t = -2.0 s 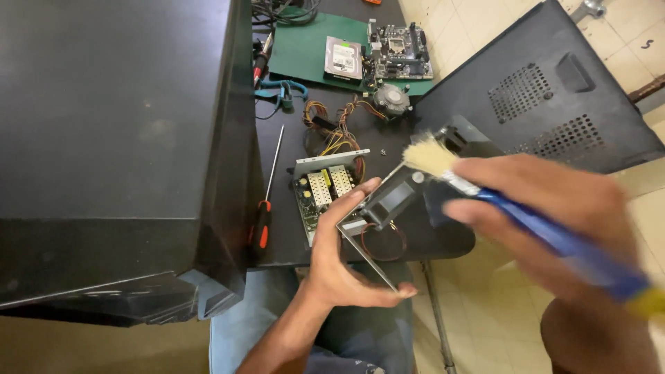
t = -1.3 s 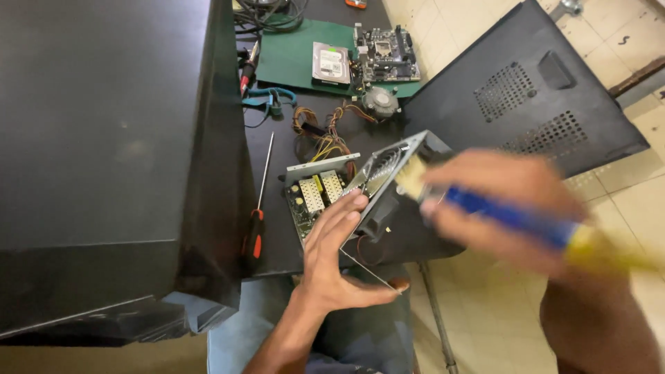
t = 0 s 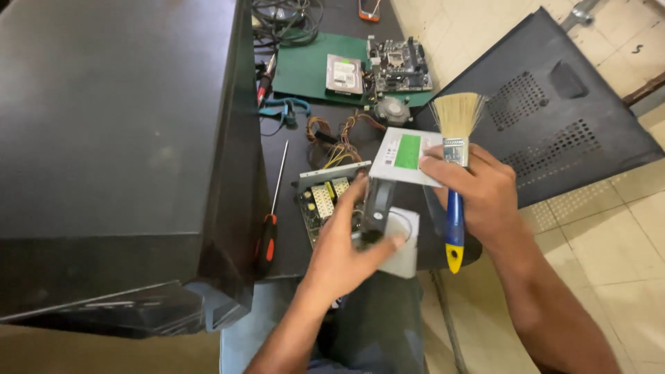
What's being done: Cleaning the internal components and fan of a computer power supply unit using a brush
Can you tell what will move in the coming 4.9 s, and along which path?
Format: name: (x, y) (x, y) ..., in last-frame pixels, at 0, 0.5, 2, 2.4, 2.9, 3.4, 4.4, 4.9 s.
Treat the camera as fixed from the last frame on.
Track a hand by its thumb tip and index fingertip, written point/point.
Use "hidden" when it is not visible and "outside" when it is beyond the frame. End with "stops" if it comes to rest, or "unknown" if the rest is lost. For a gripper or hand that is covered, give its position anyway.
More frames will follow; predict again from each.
blue and yellow paintbrush: (455, 182) (506, 210) (452, 247) (426, 252) (494, 245) (414, 256) (507, 210) (478, 219)
power supply cover with fan: (393, 197) (381, 204) (378, 190) (383, 185) (378, 178) (376, 180) (377, 212) (377, 212)
left hand: (396, 241)/(363, 175) (378, 231)/(355, 166) (386, 236)/(360, 168) (387, 232)/(362, 169) (378, 220)/(351, 163) (378, 221)/(345, 167) (357, 237)/(351, 200) (357, 235)/(349, 206)
right hand: (431, 170)/(425, 163) (467, 196)/(465, 155) (399, 209)/(394, 205) (397, 199)/(394, 189) (413, 210)/(409, 204) (379, 212)/(376, 200) (465, 187)/(461, 175) (433, 202)/(431, 184)

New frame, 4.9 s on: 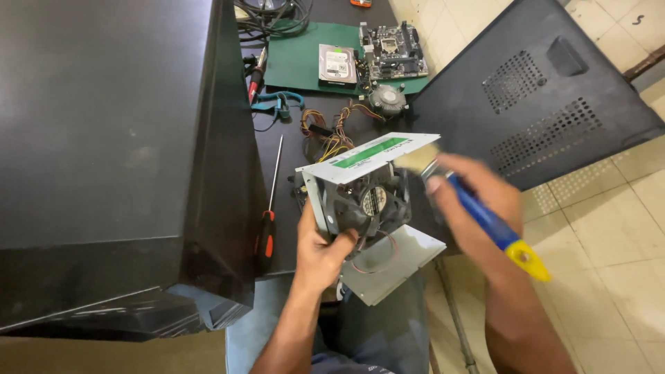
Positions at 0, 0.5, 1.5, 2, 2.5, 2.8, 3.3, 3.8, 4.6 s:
blue and yellow paintbrush: (473, 208) (520, 247) (453, 224) (434, 229) (401, 241) (403, 241) (401, 253) (448, 248) (472, 272)
power supply cover with fan: (372, 205) (372, 211) (381, 218) (377, 215) (374, 215) (374, 215) (379, 221) (387, 223) (388, 215)
left hand: (353, 229)/(343, 200) (340, 224)/(329, 185) (364, 219)/(344, 196) (362, 212)/(343, 191) (360, 213)/(344, 193) (361, 212)/(346, 194) (361, 213)/(351, 198) (363, 214)/(354, 199) (364, 219)/(345, 201)
right hand: (427, 192)/(425, 174) (467, 230)/(469, 201) (390, 214)/(387, 201) (387, 202)/(390, 191) (381, 200)/(377, 188) (382, 208)/(374, 193) (382, 217)/(369, 207) (399, 214)/(390, 202) (419, 233)/(427, 210)

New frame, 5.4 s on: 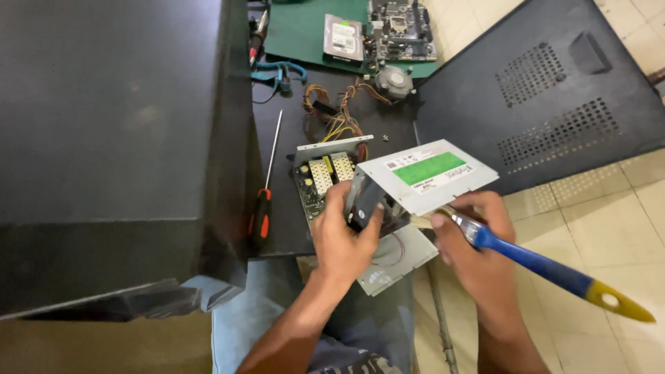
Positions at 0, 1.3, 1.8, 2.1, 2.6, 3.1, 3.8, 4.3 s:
blue and yellow paintbrush: (514, 252) (443, 224) (489, 216) (548, 240) (548, 236) (506, 255) (495, 248) (459, 234)
power supply cover with fan: (401, 206) (405, 183) (409, 190) (408, 196) (410, 199) (411, 192) stops
right hand: (434, 215)/(447, 211) (407, 184)/(420, 172) (444, 188)/(463, 169) (506, 208)/(505, 195) (502, 212)/(492, 219) (452, 210)/(474, 210) (422, 217)/(448, 195) (411, 207)/(435, 191)

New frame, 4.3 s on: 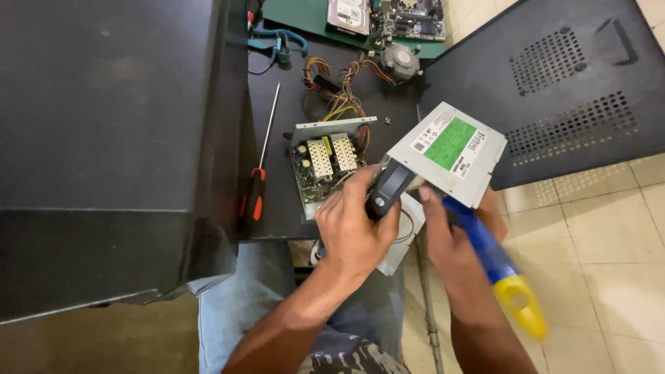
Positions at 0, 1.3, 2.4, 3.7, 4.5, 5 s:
blue and yellow paintbrush: (473, 231) (473, 228) (556, 234) (620, 314) (534, 214) (543, 189)
power supply cover with fan: (422, 181) (424, 181) (421, 186) (400, 224) (409, 206) (402, 206)
left hand: (392, 199)/(373, 169) (393, 195)/(380, 166) (389, 201)/(370, 167) (364, 205)/(340, 179) (362, 200)/(359, 167) (360, 197)/(356, 159)
right hand: (422, 199)/(450, 184) (419, 193)/(451, 176) (488, 197)/(523, 193) (548, 267)/(538, 263) (453, 199)/(459, 185) (490, 188)/(485, 179)

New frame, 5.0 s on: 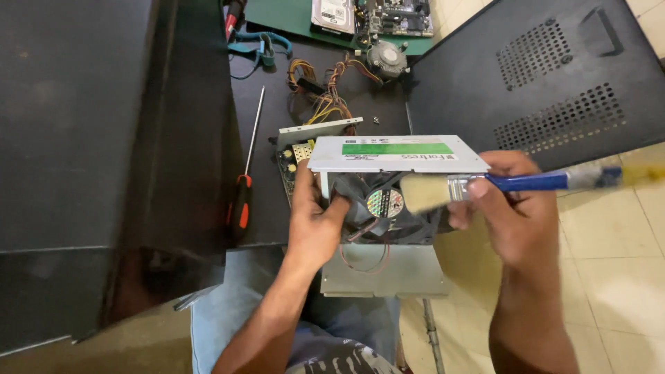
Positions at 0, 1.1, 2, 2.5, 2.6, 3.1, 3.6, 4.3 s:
blue and yellow paintbrush: (525, 183) (522, 199) (516, 269) (503, 268) (485, 281) (484, 279) (489, 270) (461, 263)
left hand: (344, 198)/(338, 159) (342, 190)/(343, 160) (357, 206)/(355, 170) (349, 203)/(345, 170) (351, 205)/(348, 175) (352, 205)/(346, 174) (348, 204)/(342, 174) (345, 203)/(338, 173)
right hand: (472, 183)/(467, 175) (460, 215)/(464, 203) (443, 266)/(456, 244) (433, 247)/(445, 238) (427, 258)/(434, 249) (428, 261)/(434, 253) (436, 256)/(437, 233) (417, 265)/(405, 244)

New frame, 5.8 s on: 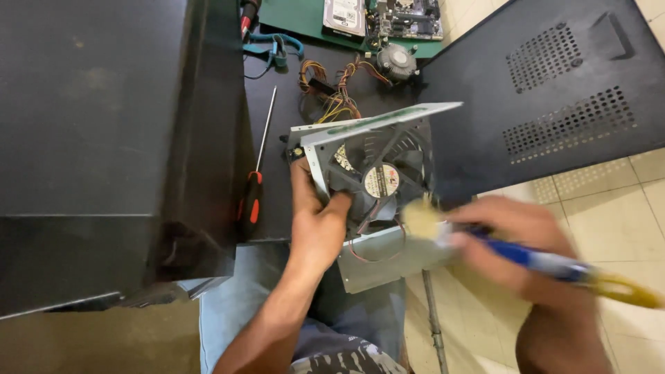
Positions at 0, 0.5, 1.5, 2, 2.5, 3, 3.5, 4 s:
blue and yellow paintbrush: (519, 255) (616, 255) (467, 245) (492, 272) (449, 225) (473, 229) (463, 289) (507, 286)
power supply cover with fan: (379, 187) (369, 189) (376, 177) (351, 169) (374, 197) (405, 184) (332, 193) (352, 199)
left hand: (341, 195)/(332, 166) (334, 198)/(324, 164) (338, 192)/(316, 164) (316, 182)/(284, 161) (336, 199)/(327, 168) (381, 211)/(342, 151) (333, 231)/(341, 208) (310, 237)/(340, 215)
right hand: (454, 234)/(446, 215) (584, 230)/(593, 206) (444, 217)/(447, 207) (460, 243)/(474, 254) (412, 230)/(409, 201) (439, 223)/(439, 203) (430, 295)/(414, 245) (455, 262)/(435, 245)

